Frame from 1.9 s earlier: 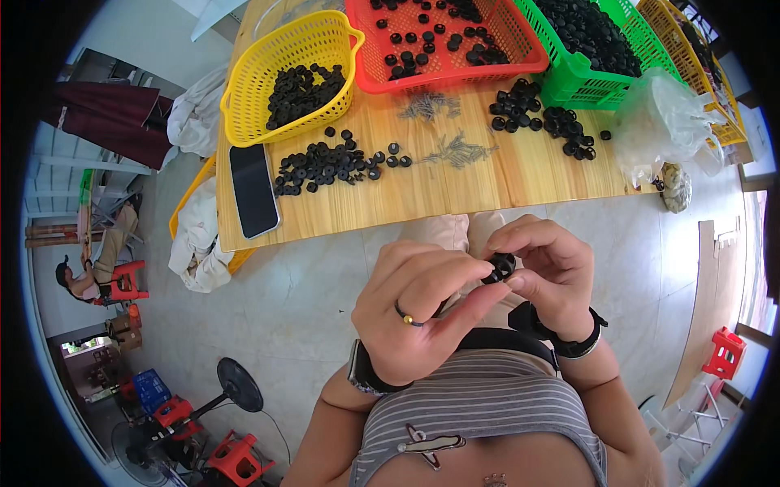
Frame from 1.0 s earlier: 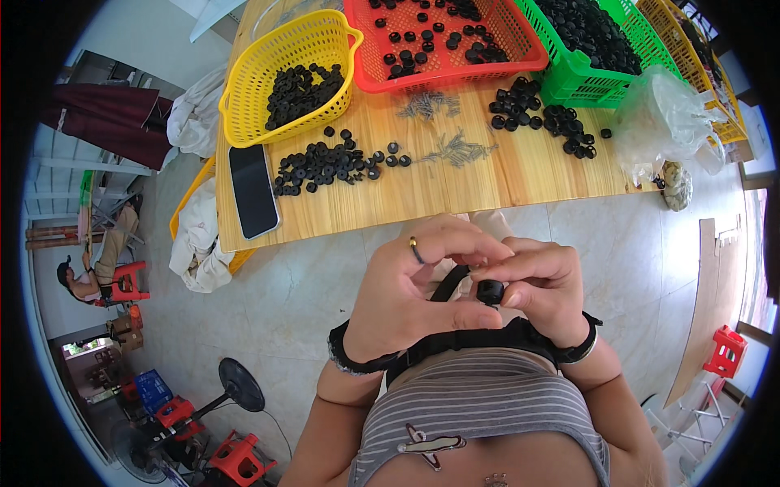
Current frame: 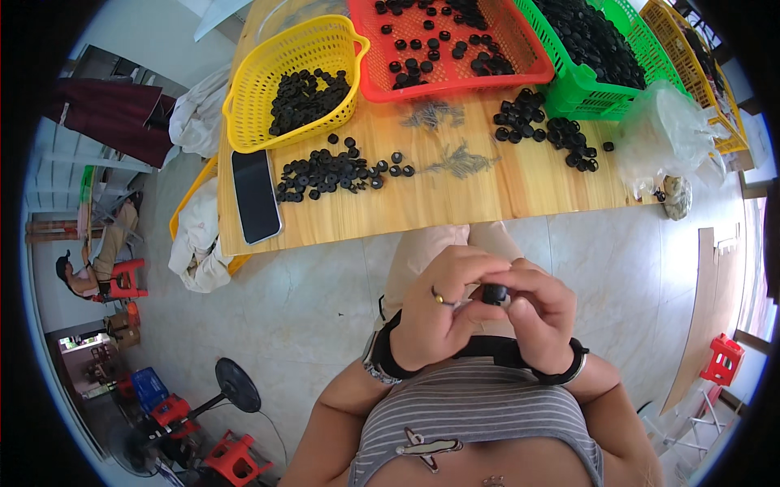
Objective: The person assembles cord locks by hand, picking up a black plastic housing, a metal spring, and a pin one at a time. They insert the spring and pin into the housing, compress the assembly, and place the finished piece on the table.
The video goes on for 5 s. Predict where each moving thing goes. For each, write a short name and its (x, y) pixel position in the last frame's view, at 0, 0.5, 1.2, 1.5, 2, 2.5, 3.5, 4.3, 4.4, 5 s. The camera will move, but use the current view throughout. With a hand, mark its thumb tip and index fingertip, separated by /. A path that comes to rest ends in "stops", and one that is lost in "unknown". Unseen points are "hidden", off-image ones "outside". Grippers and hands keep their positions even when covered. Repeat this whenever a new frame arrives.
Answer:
black cord lock housing: hidden hidden (543, 136) (528, 161) (506, 274) (517, 282) (508, 285) (496, 279) (494, 280) (483, 285)
black cord lock pin: (377, 181) (377, 181) (377, 182) (375, 201) (463, 271) (504, 286) (491, 291) hidden hidden hidden
left hand: (509, 314)/(499, 265) (384, 204)/(362, 190) (382, 196)/(369, 189) (379, 210)/(369, 202) (462, 290)/(470, 269) (490, 313)/(500, 299) (498, 312)/(493, 273) (490, 296)/(517, 240) (484, 294)/(513, 228) (474, 310)/(512, 259)
right hand: (507, 308)/(491, 274) (602, 59)/(609, 41) (544, 150)/(549, 134) (532, 176)/(540, 158) (513, 296)/(499, 251) (529, 299)/(523, 263) (513, 302)/(513, 258) (506, 297)/(508, 262) (503, 296)/(508, 264) (490, 306)/(484, 276)

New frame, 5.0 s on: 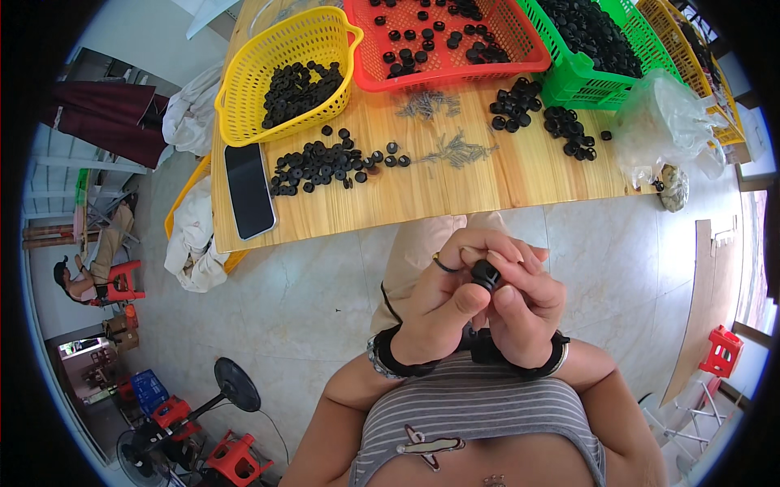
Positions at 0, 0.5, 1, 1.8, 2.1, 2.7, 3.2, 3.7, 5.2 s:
black cord lock housing: (485, 275) (484, 283) (592, 94) hidden hidden hidden hidden hidden hidden
black cord lock housing: hidden hidden hidden hidden hidden hidden hidden (526, 150) (509, 248)
black cord lock pin: (403, 161) (403, 161) (403, 161) (403, 161) (403, 161) (408, 162) (402, 169) (422, 205) (501, 264)
left hand: (477, 300)/(515, 248) (483, 315)/(506, 261) (407, 240)/(384, 197) (356, 219)/(326, 196) (404, 184)/(395, 163) (411, 177)/(405, 162) (405, 182)/(399, 169) (421, 221)/(410, 199) (499, 277)/(497, 255)
right hand: (492, 297)/(486, 266) (493, 301)/(486, 274) (590, 114)/(592, 90) (530, 175)/(525, 159) (497, 181)/(491, 165) (501, 177)/(494, 167) (535, 142)/(532, 120) (525, 164)/(527, 149) (528, 260)/(504, 232)

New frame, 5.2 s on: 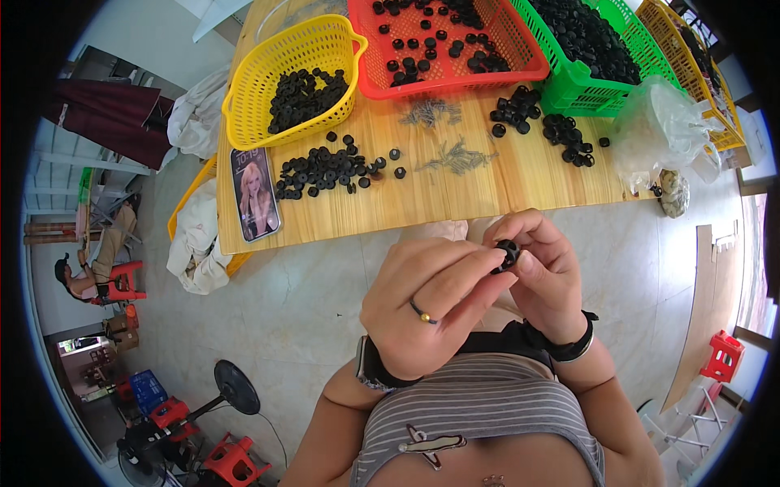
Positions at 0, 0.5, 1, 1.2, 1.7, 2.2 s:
black cord lock housing: (507, 252) (498, 263) (489, 275) (489, 283) (490, 274) hidden
left hand: (497, 280)/(494, 258) (511, 294)/(496, 219) (506, 311)/(512, 242) (504, 321)/(505, 259) (513, 295)/(506, 251) (465, 242)/(458, 205)
right hand: (525, 263)/(502, 236) (516, 275)/(497, 246) (498, 284)/(480, 262) (494, 291)/(478, 268) (506, 283)/(488, 264) (634, 56)/(638, 36)

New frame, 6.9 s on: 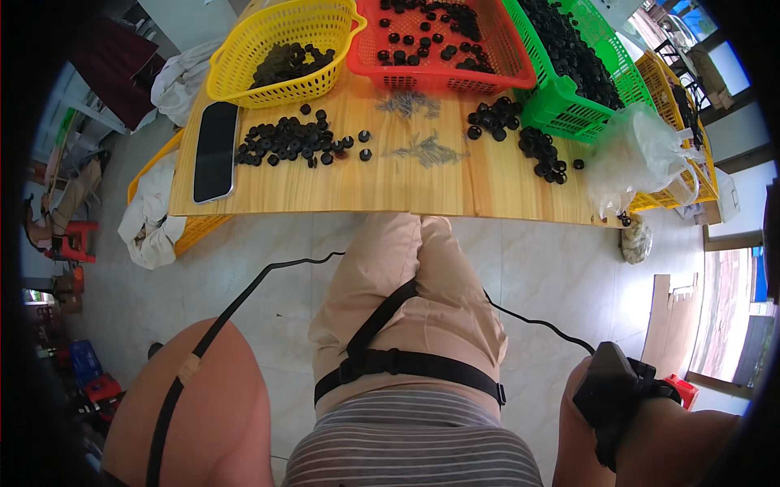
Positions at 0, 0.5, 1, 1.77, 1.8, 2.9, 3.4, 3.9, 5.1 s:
black cord lock housing: hidden hidden hidden hidden hidden hidden (502, 143) (483, 187) (463, 228)
black cord lock pin: (364, 155) (364, 155) (364, 155) (364, 155) (364, 155) (364, 155) (368, 161) (395, 183) (448, 219)

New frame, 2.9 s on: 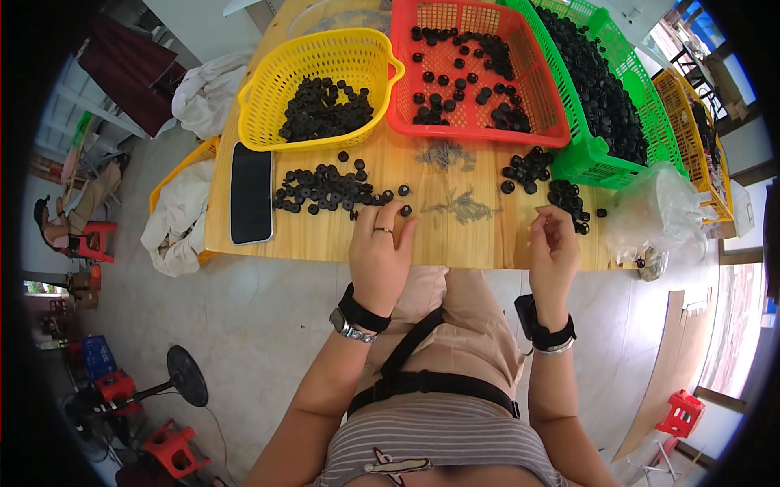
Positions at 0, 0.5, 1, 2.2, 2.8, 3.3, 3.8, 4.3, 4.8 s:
black cord lock housing: hidden (533, 191) (514, 239) (498, 297) (492, 306) (495, 311) (490, 312) (489, 321) (484, 328)
black cord lock pin: (406, 211) (411, 220) (443, 263) (492, 316) (491, 324) (490, 330) (488, 333) (487, 341) (494, 339)
left hand: (412, 227)/(401, 211) (412, 231)/(405, 222) (441, 277)/(441, 254) (486, 327)/(482, 306) (496, 332)/(477, 291) (501, 347)/(482, 320) (495, 346)/(484, 331) (493, 356)/(471, 323) (496, 359)/(479, 310)
right hand: (539, 227)/(539, 216) (534, 203)/(537, 193) (523, 248)/(528, 238) (515, 302)/(501, 279) (512, 311)/(497, 292) (515, 313)/(494, 298) (511, 318)/(492, 299) (516, 336)/(485, 307) (517, 336)/(475, 316)

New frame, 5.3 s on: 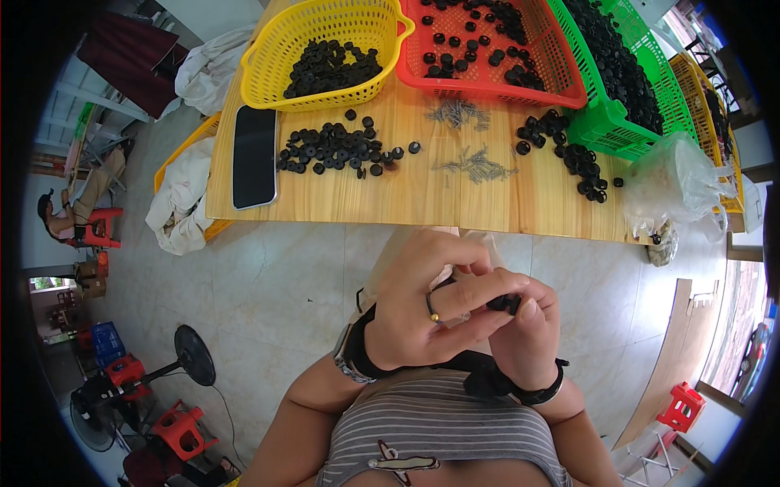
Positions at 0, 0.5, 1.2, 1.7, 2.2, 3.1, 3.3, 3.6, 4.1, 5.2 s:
right hand: (531, 312)/(488, 285) (531, 309)/(480, 291) (522, 321)/(532, 278) (510, 317)/(524, 285) (511, 316)/(527, 286) (516, 317)/(525, 287) (514, 318)/(525, 288) (518, 324)/(521, 287) (530, 333)/(488, 292) (496, 314)/(493, 292)

